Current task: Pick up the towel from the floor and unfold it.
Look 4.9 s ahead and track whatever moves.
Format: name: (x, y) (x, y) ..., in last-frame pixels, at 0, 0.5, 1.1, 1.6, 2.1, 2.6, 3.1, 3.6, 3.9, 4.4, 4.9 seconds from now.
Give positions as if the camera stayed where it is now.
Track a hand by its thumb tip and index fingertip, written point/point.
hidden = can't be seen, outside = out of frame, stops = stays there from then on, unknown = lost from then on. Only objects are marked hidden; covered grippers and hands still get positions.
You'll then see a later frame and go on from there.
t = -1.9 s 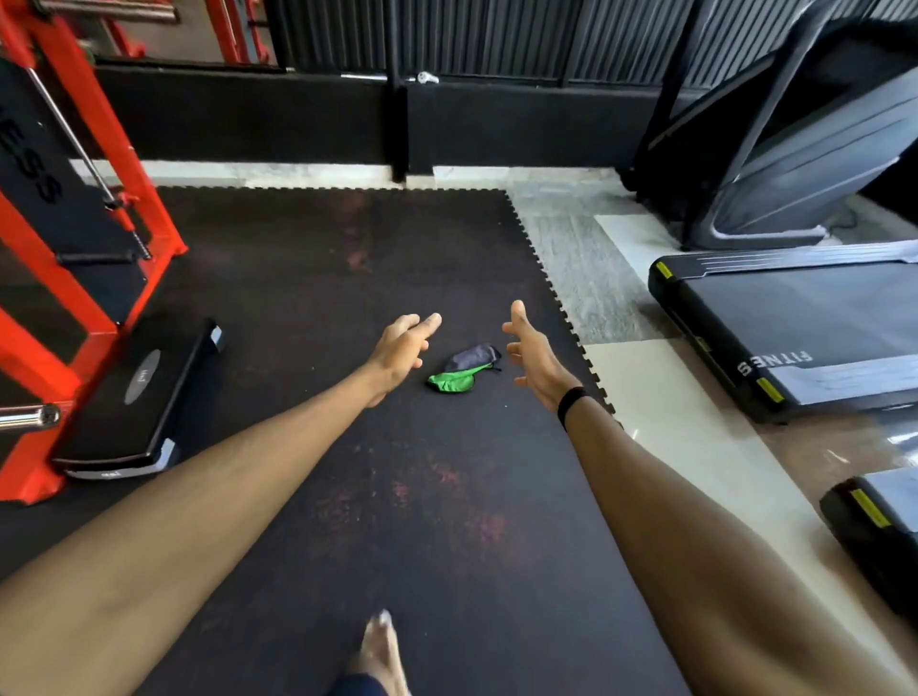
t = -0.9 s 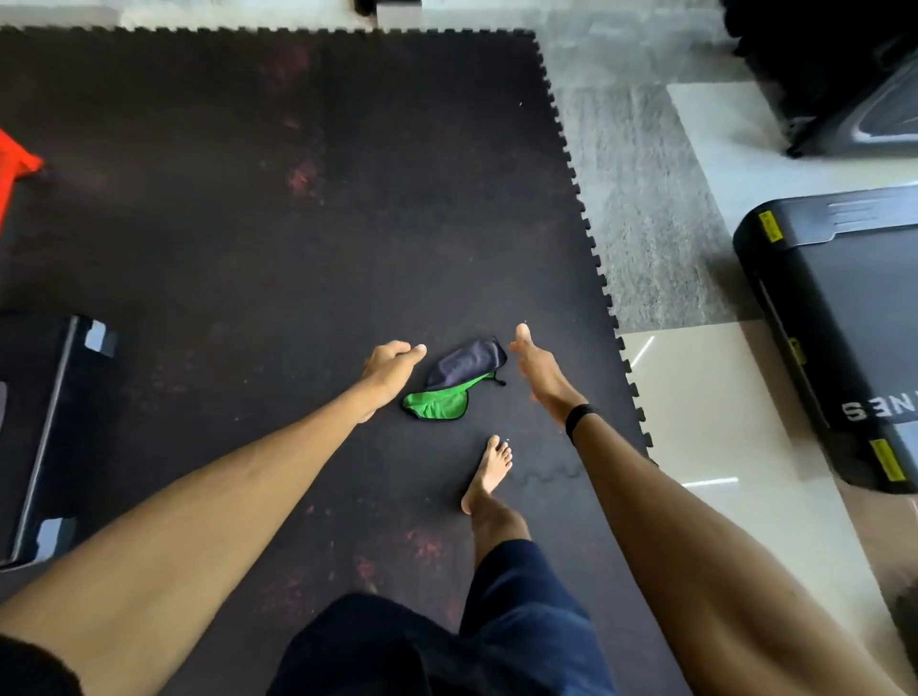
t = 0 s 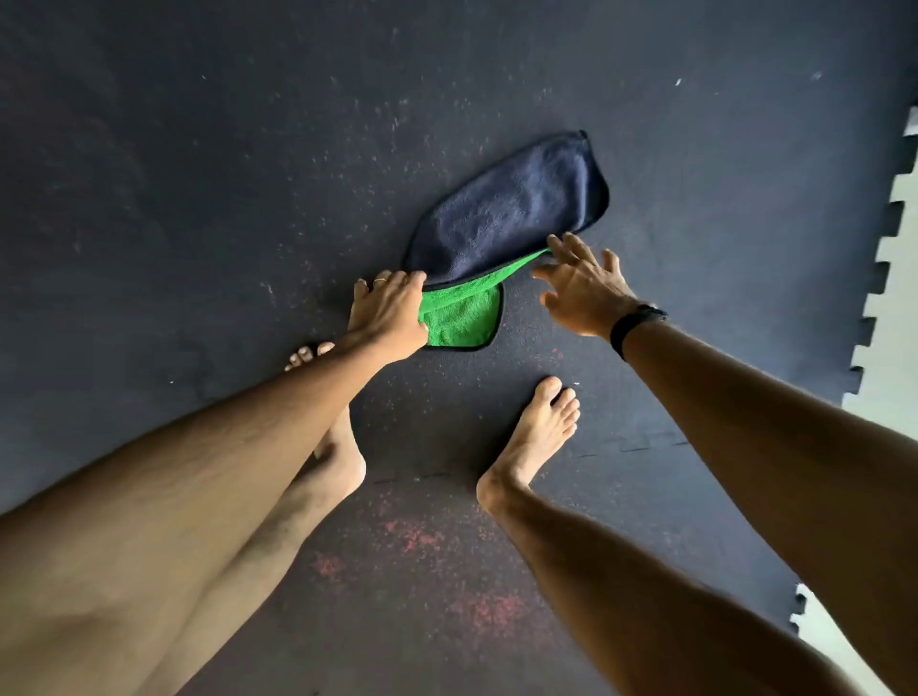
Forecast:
navy and green towel: (491, 244) (482, 276) hidden hidden hidden hidden hidden hidden hidden hidden hidden
left hand: (419, 325)/(416, 279) (449, 336)/(440, 287) unknown
right hand: (545, 294)/(532, 268) (583, 272)/(546, 267) unknown

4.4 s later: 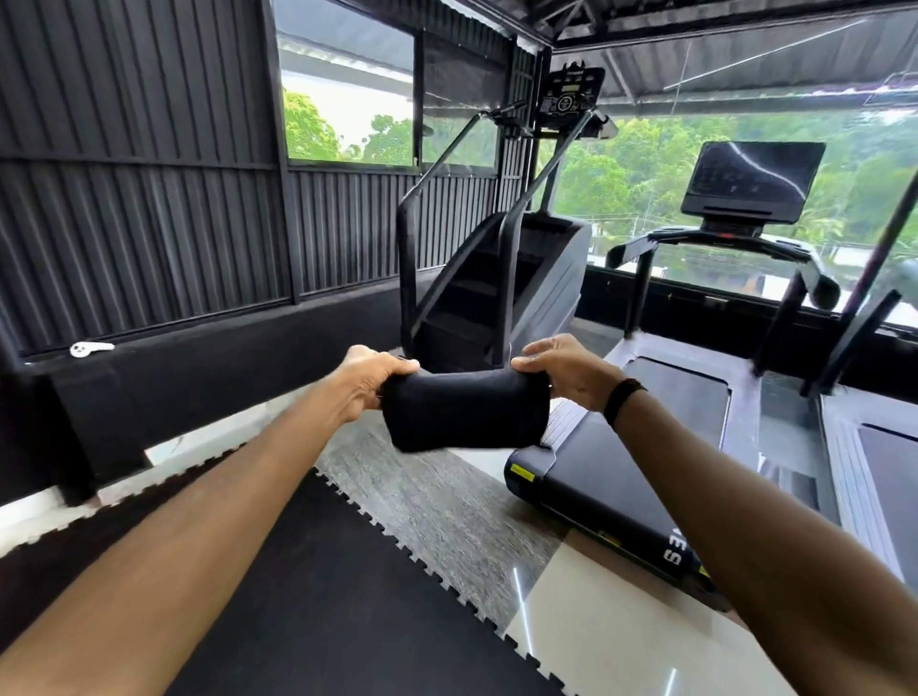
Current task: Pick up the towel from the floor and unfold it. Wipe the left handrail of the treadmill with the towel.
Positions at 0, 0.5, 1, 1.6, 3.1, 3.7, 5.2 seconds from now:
navy and green towel: (466, 409) (445, 355) (488, 334) (535, 289) (580, 249) (600, 244) (611, 249)
left hand: (422, 375)/(415, 372) (398, 321)/(391, 305) (449, 309)/(441, 297) (502, 272)/(499, 258) (562, 235)/(563, 236) (584, 240)/(585, 241) (602, 243)/(605, 251)
right hand: (507, 371)/(517, 375) (500, 328)/(503, 314) (534, 311)/(534, 309) (569, 274)/(572, 274) (598, 239)/(602, 238) (618, 235)/(620, 235) (608, 246)/(612, 247)

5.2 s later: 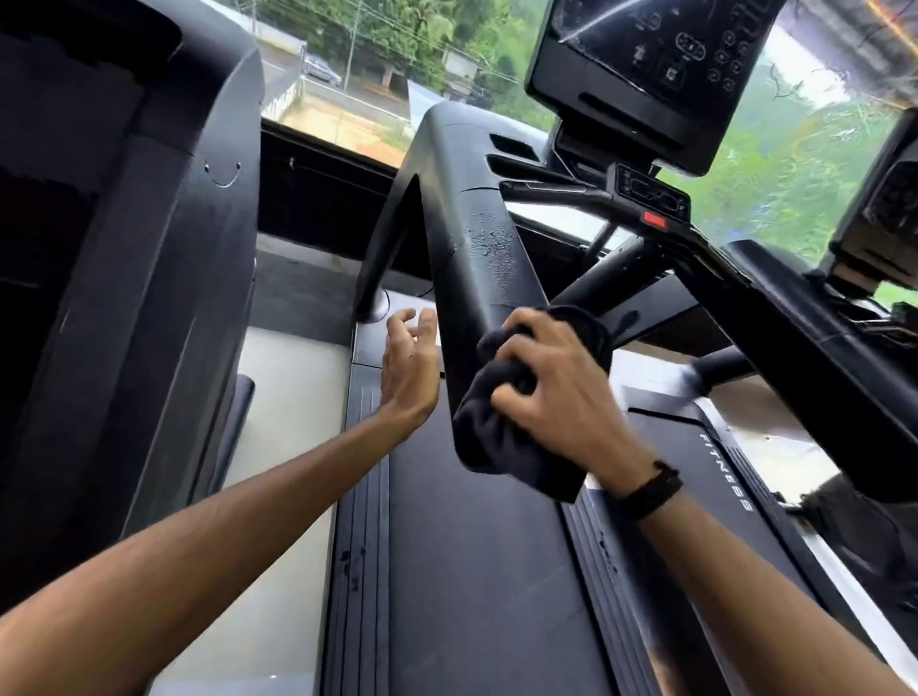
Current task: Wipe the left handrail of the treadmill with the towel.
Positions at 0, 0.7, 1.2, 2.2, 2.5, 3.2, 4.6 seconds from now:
navy and green towel: (516, 409) (504, 418) (494, 273) (503, 296) (489, 265) (484, 275) (474, 223)
left hand: (427, 307)/(420, 315) (380, 287)/(395, 316) (389, 279)/(400, 297) (416, 241)/(425, 261) (411, 220)/(414, 237) (402, 180)/(397, 191) (414, 175)/(417, 184)
right hand: (501, 389)/(499, 369) (469, 434)/(473, 415) (444, 306)/(453, 280) (489, 275)/(497, 256) (468, 244)/(473, 228) (460, 279)/(449, 275) (465, 215)/(468, 196)

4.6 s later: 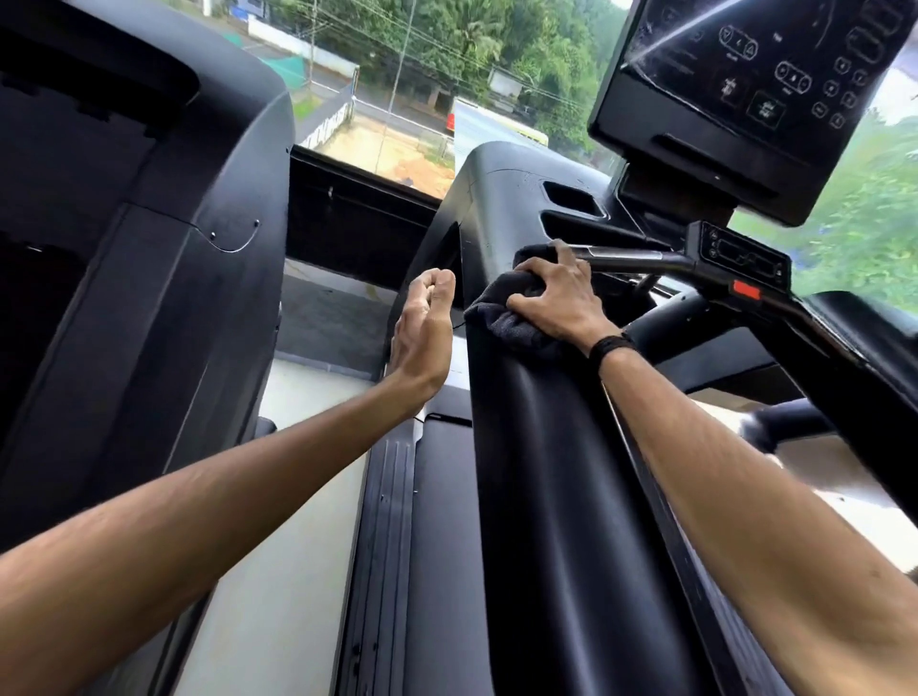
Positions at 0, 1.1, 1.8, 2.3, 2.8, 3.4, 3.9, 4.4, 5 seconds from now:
navy and green towel: (519, 309) (590, 547) outside outside (547, 489) (657, 605) (539, 510) (587, 475) (539, 507)
left hand: (445, 271)/(450, 269) (469, 564)/(473, 506) (554, 587)/(546, 490) (731, 560)/(687, 448) (805, 565)/(638, 420) (722, 511)/(642, 420) (692, 522)/(612, 429) (638, 491)/(572, 455) (621, 319)/(598, 346)
right hand: (509, 300)/(513, 273) (516, 576)/(545, 501) outside/(637, 690) outside/(621, 637) (594, 463)/(554, 437) (683, 538)/(640, 494) (565, 489)/(525, 492) (622, 436)/(592, 427) (547, 474)/(524, 496)

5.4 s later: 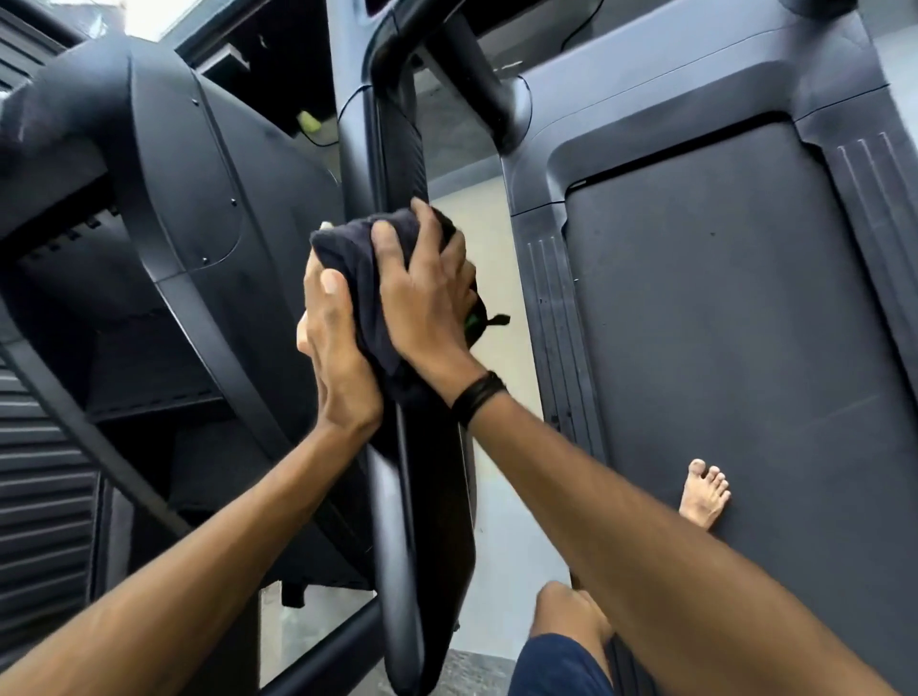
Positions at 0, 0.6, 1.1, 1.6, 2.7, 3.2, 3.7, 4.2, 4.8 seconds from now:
navy and green towel: (390, 294) (426, 338) (380, 151) (436, 283) (385, 181) (435, 272) outside (400, 32) (447, 22)
left hand: (357, 279)/(343, 253) (322, 175)/(366, 202) (322, 181)/(322, 164) (322, 185)/(309, 162) (315, 176)/(307, 150) (310, 181)/(301, 149) (307, 170)/(292, 136) outside outside
right hand: (382, 224)/(414, 199) (441, 287)/(434, 311) (370, 55)/(414, 74) (433, 224)/(417, 262) (359, 95)/(420, 94) (430, 212)/(447, 226) outside (409, 83)/(400, 13) (445, 94)/outside

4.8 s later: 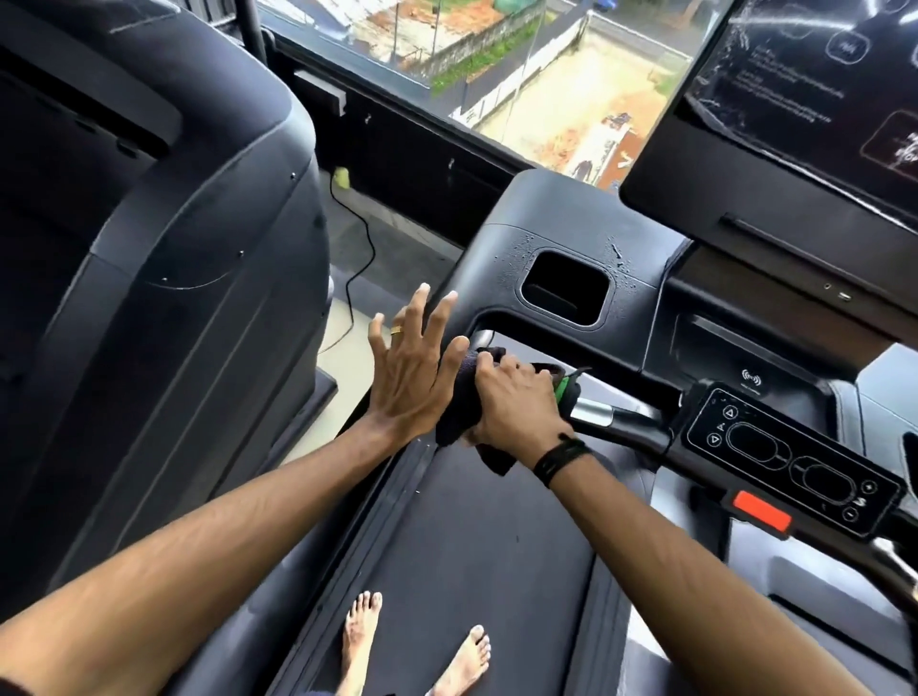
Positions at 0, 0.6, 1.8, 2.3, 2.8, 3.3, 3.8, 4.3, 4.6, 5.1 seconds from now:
navy and green towel: (495, 405) (530, 401) (586, 421) (585, 424) (574, 429) (493, 391) (487, 398) (530, 279) (412, 335) (383, 347)
left hand: (455, 332)/(445, 295) (464, 332)/(447, 300) (456, 329)/(437, 297) (457, 332)/(439, 299) (462, 332)/(436, 300) (454, 329)/(432, 294) (440, 318)/(419, 287) (353, 286)/(340, 255) (334, 317)/(314, 290) (333, 332)/(301, 308)
right hand: (461, 435)/(488, 361) (515, 403)/(515, 382) (580, 444)/(593, 409) (574, 442)/(589, 412) (557, 427)/(567, 404) (473, 398)/(482, 378) (460, 409)/(479, 373) (472, 294)/(452, 273) (372, 368)/(392, 356) (367, 389)/(360, 373)

